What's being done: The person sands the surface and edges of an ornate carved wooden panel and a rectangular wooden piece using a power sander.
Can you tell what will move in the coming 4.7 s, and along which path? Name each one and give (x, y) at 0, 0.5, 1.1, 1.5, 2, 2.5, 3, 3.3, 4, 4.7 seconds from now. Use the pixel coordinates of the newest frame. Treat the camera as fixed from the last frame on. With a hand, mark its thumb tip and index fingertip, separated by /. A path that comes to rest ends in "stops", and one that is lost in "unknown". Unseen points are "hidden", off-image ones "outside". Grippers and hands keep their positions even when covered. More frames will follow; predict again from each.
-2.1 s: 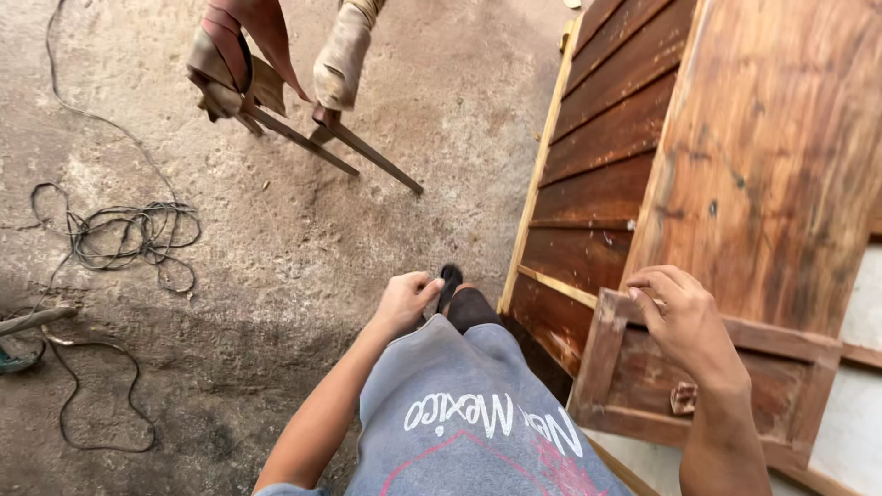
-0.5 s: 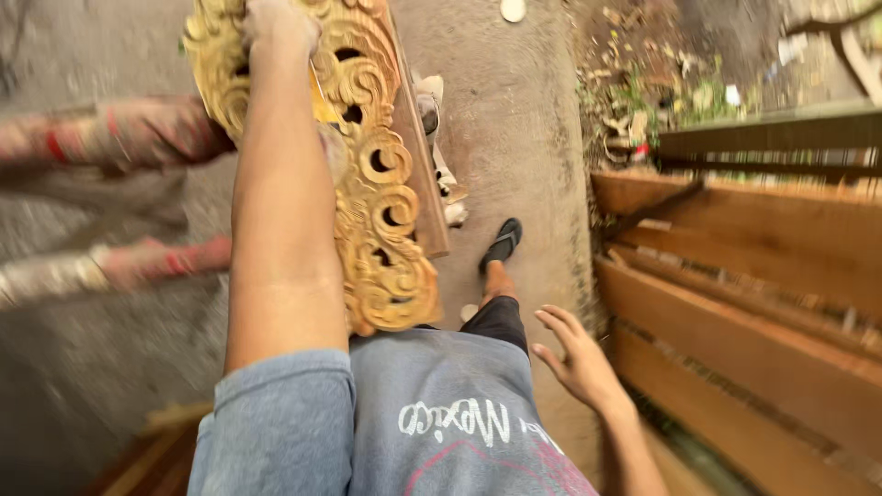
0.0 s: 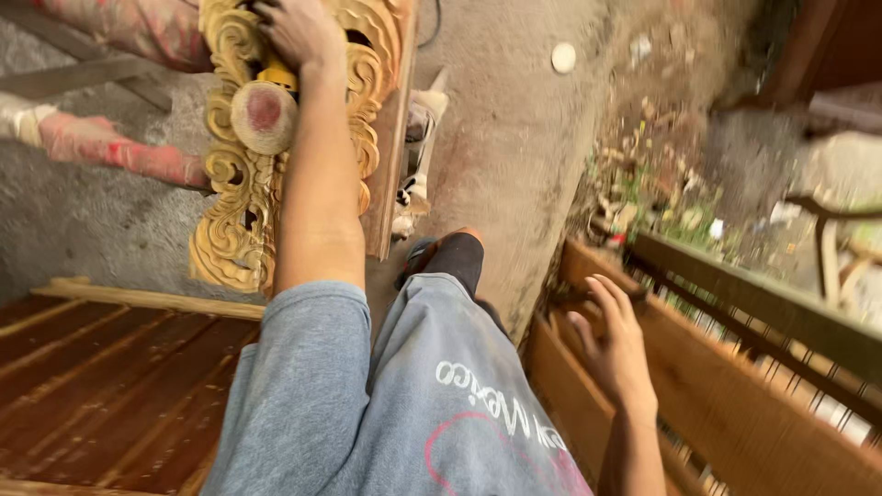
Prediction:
yellow angle grinder with sanding disc: (276, 72) (305, 63) (322, 73) outside outside outside outside outside outside outside
ornate carved wooden panel: (276, 145) (276, 145) (276, 145) (276, 145) (275, 143) (290, 176) (285, 105) (290, 128) (301, 124) (301, 124)
rectangular brown wooden door panel: (390, 158) (390, 158) (390, 158) (400, 192) (390, 179) (389, 206) (364, 171) (378, 153) (378, 116) (378, 116)
left hand: (300, 1)/outside (329, 20)/outside (425, 173)/(398, 173) (404, 179)/(412, 162) (385, 202)/(366, 184) (395, 202)/(374, 191) (368, 198)/(351, 177) (375, 174)/(358, 169) outside outside
right hand: (572, 324)/(590, 287) (487, 127)/(480, 59) (336, 66)/(273, 54) outside outside outside outside outside outside outside

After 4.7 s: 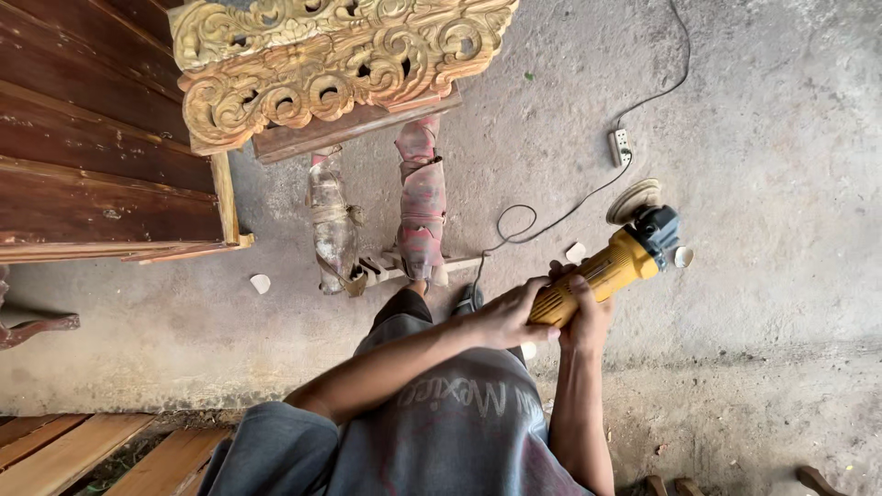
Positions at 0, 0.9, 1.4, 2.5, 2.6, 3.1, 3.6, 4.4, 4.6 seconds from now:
yellow angle grinder with sanding disc: (616, 265) (606, 231) (612, 252) (673, 266) (663, 272) (643, 282) (660, 288) (667, 274) (668, 280)
ornate carved wooden panel: (338, 58) (338, 58) (344, 72) (327, 214) (318, 228) (347, 214) (389, 197) (407, 194) (416, 194)
left hand: (555, 330)/(550, 279) (475, 255)/(483, 205) (385, 159)/(382, 95) (316, 234)/(345, 205) (318, 251)/(346, 222) (356, 236)/(388, 215) (441, 223)/(451, 153) (516, 208)/(529, 187) (540, 228)/(537, 191)
right hand: (575, 278)/(589, 257) (571, 243)/(576, 232) (580, 259)/(591, 253) (637, 285)/(650, 270) (632, 294)/(642, 276) (609, 308)/(621, 290) (627, 319)/(638, 297) (648, 303)/(638, 286) (636, 307)/(636, 288)

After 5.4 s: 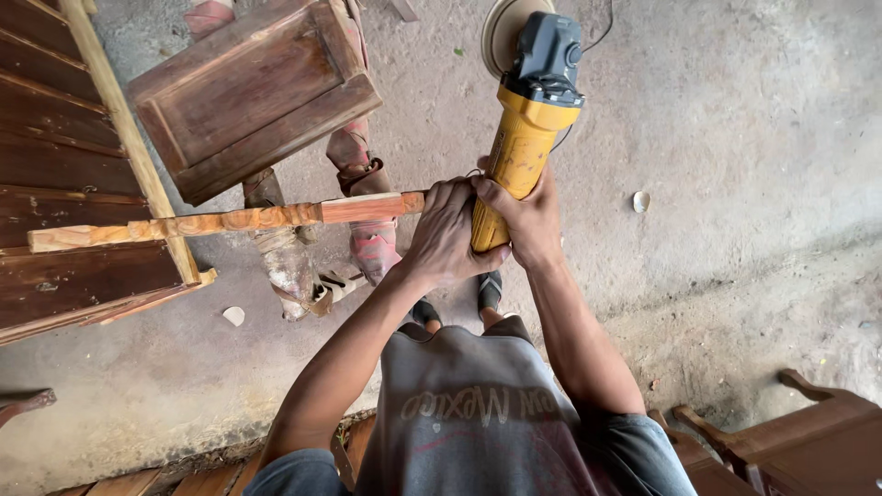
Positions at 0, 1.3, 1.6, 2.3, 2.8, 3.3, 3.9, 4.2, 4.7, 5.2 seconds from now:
yellow angle grinder with sanding disc: (526, 138) (572, 265) (569, 266) (569, 263) (581, 262) (571, 262) (574, 254) (577, 252) (574, 248) (572, 245)
ornate carved wooden panel: (269, 216) (352, 214) (353, 216) (357, 212) (367, 209) (374, 203) (373, 203) (373, 202) (383, 199) (380, 198)
left hand: (508, 251)/(482, 180) (430, 247)/(420, 216) (431, 247)/(420, 215) (432, 247)/(421, 215) (435, 244)/(420, 215) (429, 236)/(416, 207) (424, 237)/(411, 208) (421, 236)/(407, 211) stops
right hand: (479, 186)/(501, 155) (556, 308)/(580, 281) (553, 307)/(578, 278) (556, 305)/(581, 273) (564, 303)/(586, 273) (563, 303)/(575, 274) (570, 299)/(581, 269) (573, 296)/(576, 269) (580, 287)/(557, 275) (584, 281)/(553, 269)

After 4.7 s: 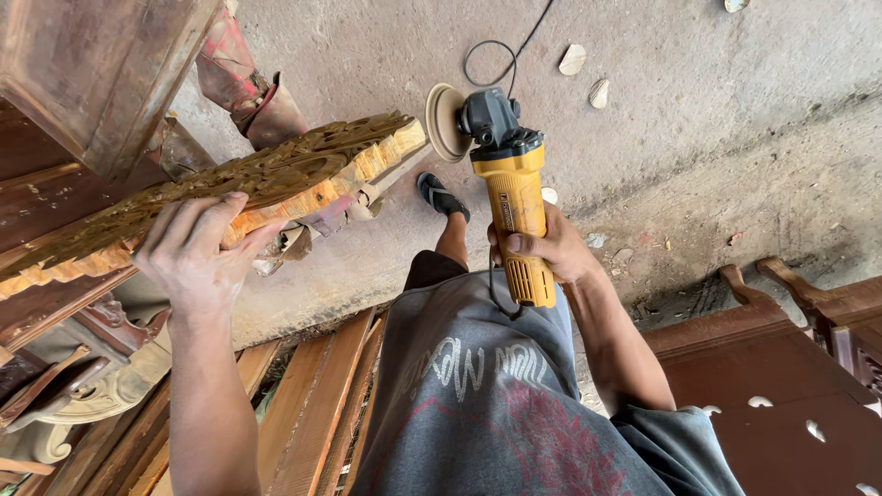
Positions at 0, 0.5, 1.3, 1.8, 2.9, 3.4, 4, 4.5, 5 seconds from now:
yellow angle grinder with sanding disc: (511, 182) (510, 178) (507, 205) (489, 211) (475, 235) (475, 230) (478, 230) (491, 216) (497, 202)
ornate carved wooden panel: (207, 196) (199, 198) (188, 212) (169, 226) (167, 223) (164, 227) (163, 224) (168, 222) (179, 217)
left hand: (274, 222)/(235, 201) (279, 221)/(237, 205) (284, 217)/(243, 201) (294, 226)/(246, 197) (303, 217)/(256, 193) (298, 229)/(255, 200) (292, 229)/(247, 195) (288, 220)/(245, 195) (282, 212)/(238, 192)
right hand: (510, 248)/(496, 218) (516, 237)/(492, 210) (488, 271)/(509, 218) (472, 277)/(504, 227) (449, 295)/(490, 250) (452, 294)/(491, 248) (459, 293)/(491, 240) (466, 286)/(486, 224) (477, 275)/(488, 227)

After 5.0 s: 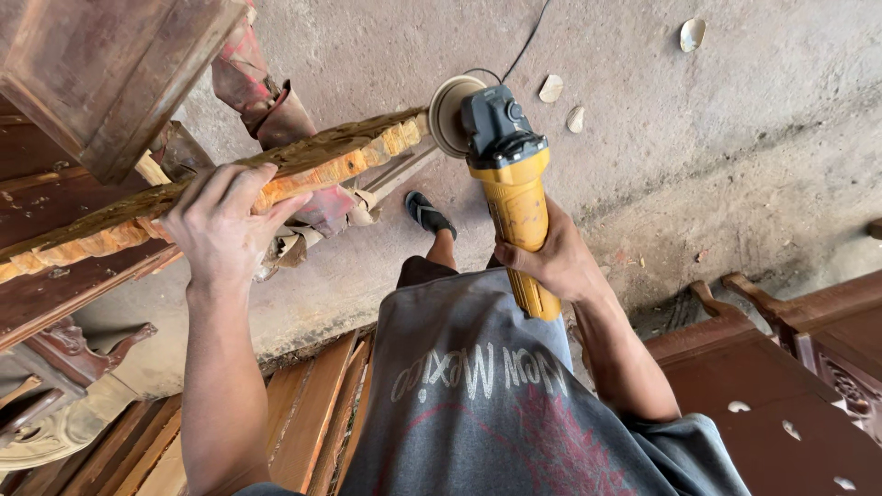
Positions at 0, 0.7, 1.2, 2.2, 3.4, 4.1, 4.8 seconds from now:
yellow angle grinder with sanding disc: (513, 186) (494, 207) (490, 221) (488, 212) (487, 219) (462, 259) (471, 257)
ornate carved wooden panel: (207, 193) (183, 205) (183, 206) (190, 207) (181, 208) (176, 213) (173, 222)
left hand: (305, 195)/(266, 172) (309, 205)/(274, 176) (317, 204)/(279, 175) (316, 207)/(277, 177) (311, 204)/(274, 175) (332, 196)/(298, 175) (326, 210)/(293, 189)
right hand: (496, 254)/(502, 212) (478, 274)/(506, 224) (471, 283)/(500, 237) (470, 277)/(494, 233) (473, 285)/(495, 240) (438, 316)/(477, 276) (442, 316)/(479, 269)

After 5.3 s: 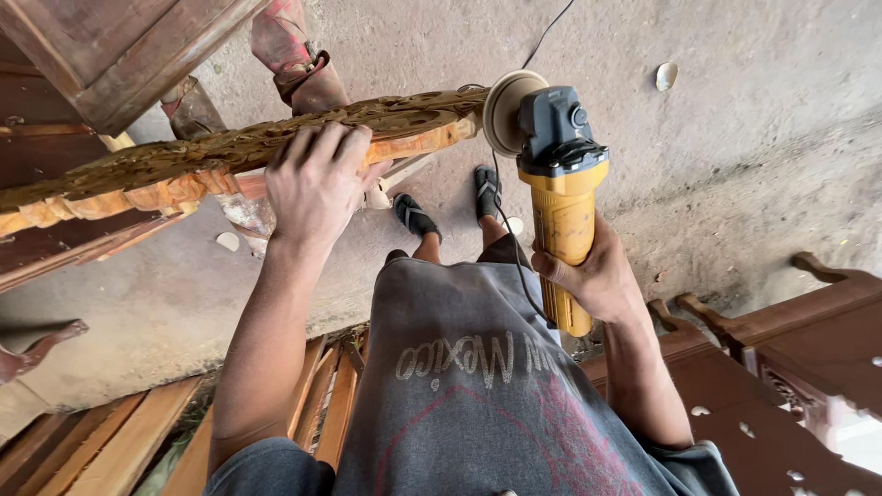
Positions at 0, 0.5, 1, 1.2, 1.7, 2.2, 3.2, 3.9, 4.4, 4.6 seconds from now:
yellow angle grinder with sanding disc: (562, 196) (559, 189) (556, 196) (568, 194) (476, 248) (461, 251) (454, 254) (459, 256) (456, 256) (447, 253)
ornate carved wooden panel: (234, 158) (235, 154) (237, 151) (220, 155) (202, 166) (204, 168) (210, 164) (212, 164) (201, 164) (196, 166)
left hand: (387, 170)/(358, 131) (381, 170)/(357, 130) (380, 163)/(356, 124) (354, 158)/(335, 110) (316, 158)/(316, 147) (316, 162)/(313, 156) (318, 168)/(314, 165) (319, 164)/(312, 167) (309, 158)/(305, 156) (310, 157)/(304, 154)
right hand: (533, 262)/(547, 218) (542, 258)/(543, 214) (536, 260)/(544, 208) (539, 260)/(551, 210) (442, 309)/(473, 252) (433, 311)/(469, 260) (426, 315)/(467, 264) (436, 306)/(480, 267) (424, 312)/(464, 264) (417, 308)/(457, 263)

